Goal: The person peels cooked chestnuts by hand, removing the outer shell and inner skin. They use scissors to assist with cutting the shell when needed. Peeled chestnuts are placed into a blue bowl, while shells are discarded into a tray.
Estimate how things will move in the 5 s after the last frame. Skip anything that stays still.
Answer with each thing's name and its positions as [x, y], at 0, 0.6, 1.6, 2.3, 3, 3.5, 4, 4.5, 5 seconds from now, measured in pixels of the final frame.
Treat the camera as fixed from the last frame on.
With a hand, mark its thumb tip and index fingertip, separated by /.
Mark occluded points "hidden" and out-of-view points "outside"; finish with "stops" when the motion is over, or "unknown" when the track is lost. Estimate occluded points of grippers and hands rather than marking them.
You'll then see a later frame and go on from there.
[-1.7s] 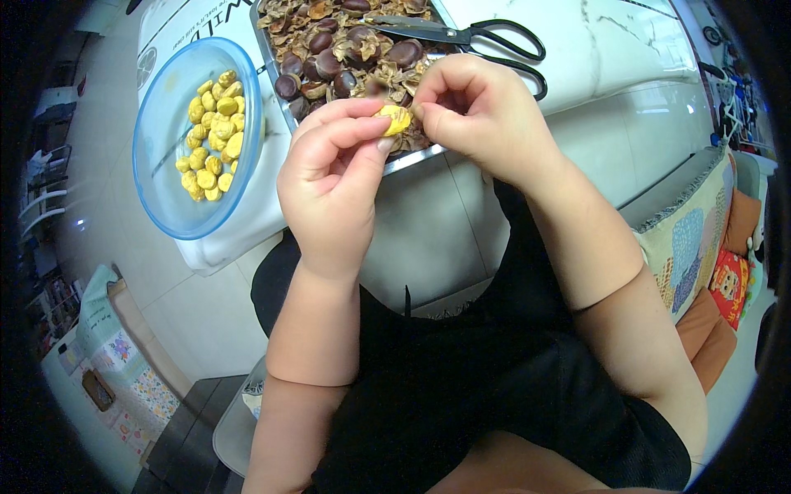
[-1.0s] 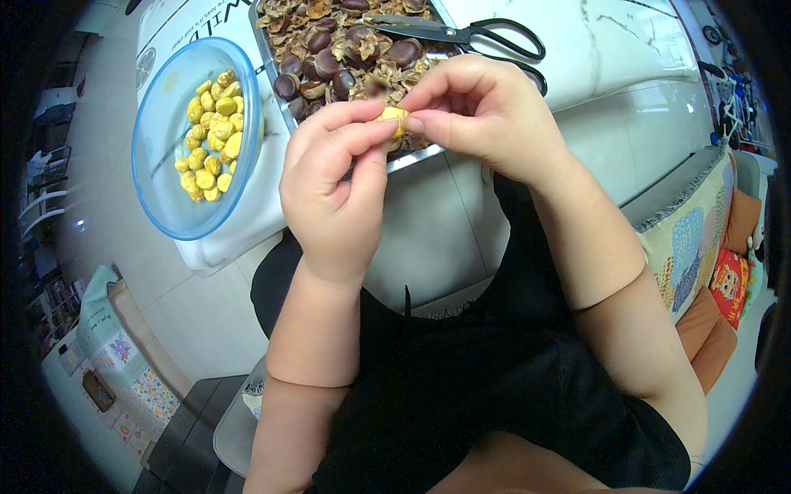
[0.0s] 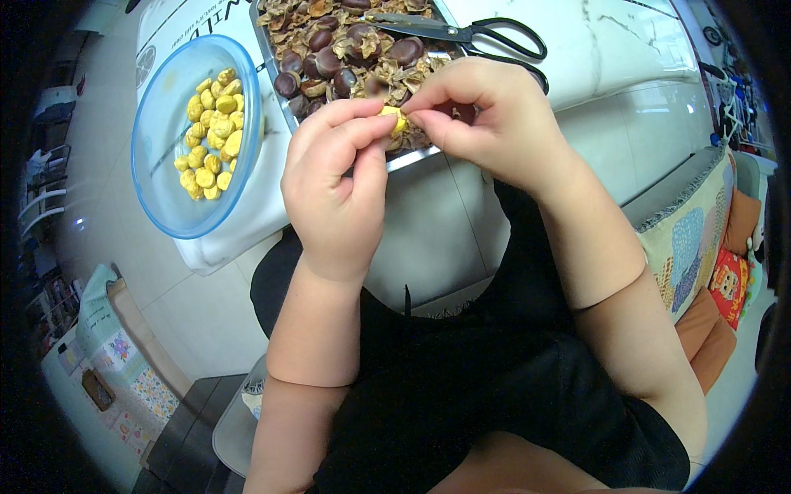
right hand: [422, 117]/[420, 107] [423, 114]/[426, 107] [418, 131]/[420, 114] [423, 131]/[421, 112] [412, 110]/[401, 103] [409, 117]/[394, 108] stops

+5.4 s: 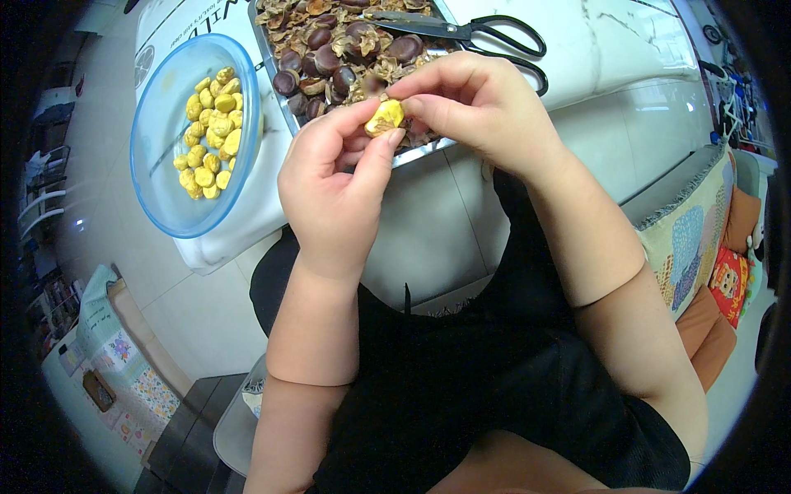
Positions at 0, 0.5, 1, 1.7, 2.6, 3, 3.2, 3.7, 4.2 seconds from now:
left hand: [390, 135]/[374, 103] [395, 137]/[379, 109] [383, 127]/[368, 93] [382, 128]/[372, 98] [381, 122]/[371, 93] [386, 127]/[371, 98] [388, 129]/[373, 99] [373, 117]/[372, 88] [385, 124]/[391, 94]
right hand: [414, 105]/[396, 98] [411, 109]/[414, 104] [413, 93]/[410, 95] [411, 108]/[409, 101] [415, 99]/[418, 96] [410, 110]/[417, 100] [410, 112]/[419, 104] [409, 95]/[414, 97] [421, 102]/[411, 97]

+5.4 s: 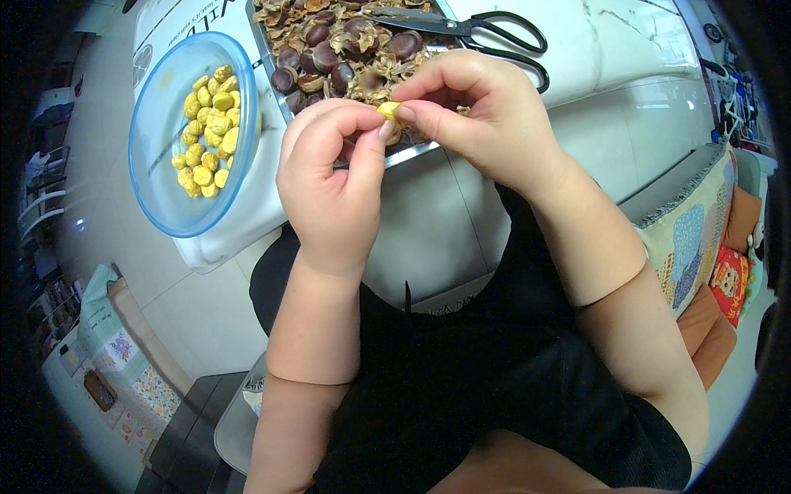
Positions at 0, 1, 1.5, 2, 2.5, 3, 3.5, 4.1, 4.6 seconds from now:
yellow shelled chestnut: [389, 115] [396, 106] [398, 99] [396, 114] [387, 110] [389, 115] [392, 117] [392, 119] [389, 111]
left hand: [378, 127]/[375, 120] [382, 125]/[375, 122] [362, 118]/[355, 115] [365, 109]/[367, 98] [376, 117]/[373, 75] [392, 132]/[383, 96] [392, 136]/[385, 99] [393, 134]/[382, 104] [390, 131]/[376, 95]
right hand: [404, 110]/[405, 99] [410, 98]/[409, 90] [414, 89]/[416, 83] [413, 101]/[403, 93] [413, 91]/[410, 85] [412, 110]/[416, 99] [412, 109]/[418, 101] [411, 108]/[418, 99] [423, 87]/[418, 76]

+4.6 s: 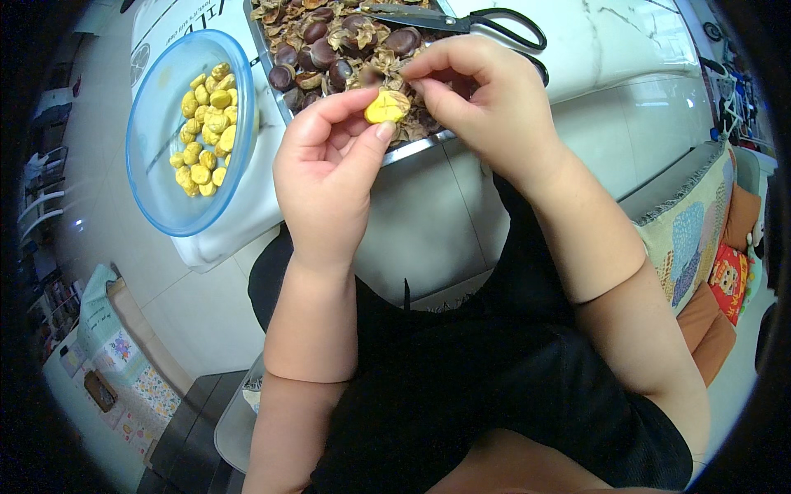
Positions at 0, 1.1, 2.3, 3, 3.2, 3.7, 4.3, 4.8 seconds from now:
right hand: [421, 83]/[416, 72] [412, 104]/[402, 91] [413, 97]/[416, 95] [414, 108]/[425, 104] [422, 99]/[429, 96] [402, 102]/[400, 95] stops

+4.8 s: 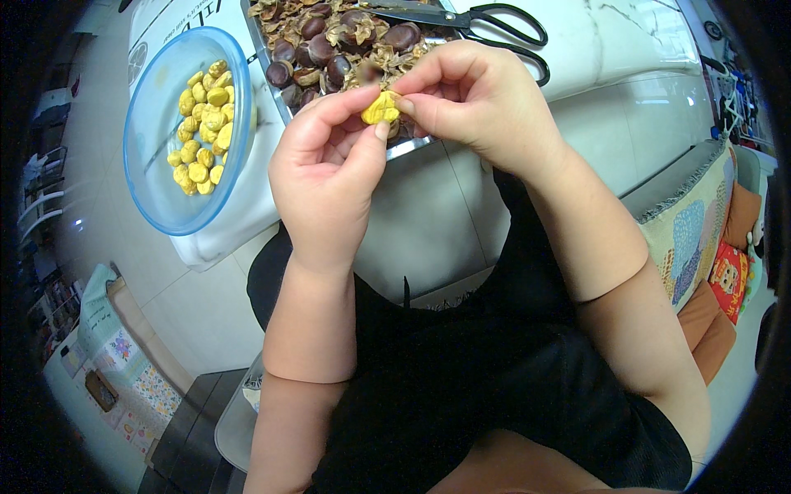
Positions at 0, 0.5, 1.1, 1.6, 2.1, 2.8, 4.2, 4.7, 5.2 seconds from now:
left hand: [380, 128]/[372, 89] [382, 130]/[374, 91] [380, 131]/[375, 94] [380, 127]/[372, 90] [376, 124]/[367, 85] [383, 130]/[372, 93] [375, 128]/[366, 95] [386, 132]/[385, 100] [374, 121]/[362, 84]
right hand: [402, 104]/[400, 96] [405, 101]/[399, 93] [405, 106]/[404, 103] [402, 114]/[402, 103] [406, 104]/[396, 96] [407, 101]/[404, 94] [402, 111]/[403, 100] [409, 106]/[421, 100] [412, 91]/[409, 86]

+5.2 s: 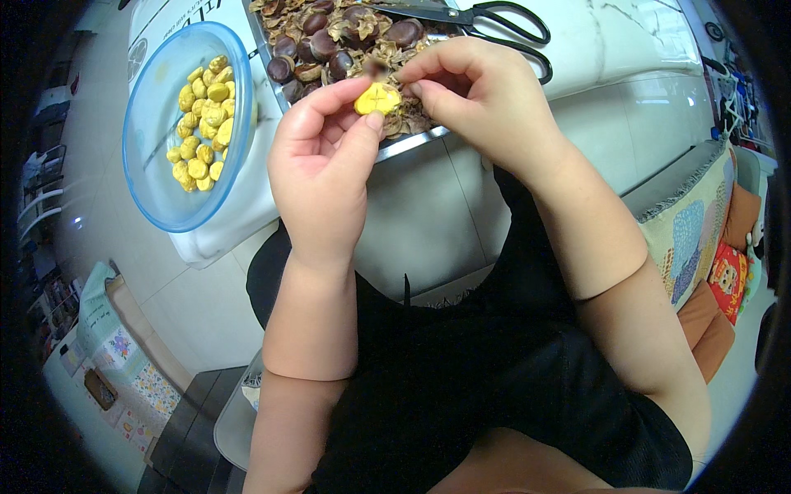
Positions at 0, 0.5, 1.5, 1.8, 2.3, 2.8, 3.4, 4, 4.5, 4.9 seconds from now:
yellow shelled chestnut: [377, 99] [389, 109] [387, 110] [387, 110] [384, 108] [383, 99] [377, 97] [379, 99] [371, 97] [372, 95]
left hand: [376, 117]/[364, 81] [384, 127]/[379, 92] [381, 125]/[378, 93] [380, 126]/[376, 92] [382, 125]/[374, 91] [374, 114]/[363, 78] [374, 114]/[358, 80] [376, 117]/[362, 87] [369, 110]/[353, 79] [366, 109]/[353, 77]
right hand: [414, 88]/[411, 82] [409, 97]/[407, 95] [404, 96]/[404, 95] [406, 94]/[402, 95] [404, 99]/[407, 95] [406, 89]/[403, 88] [406, 90]/[399, 87] [405, 87]/[399, 89] [399, 96]/[394, 91] [403, 94]/[398, 90]

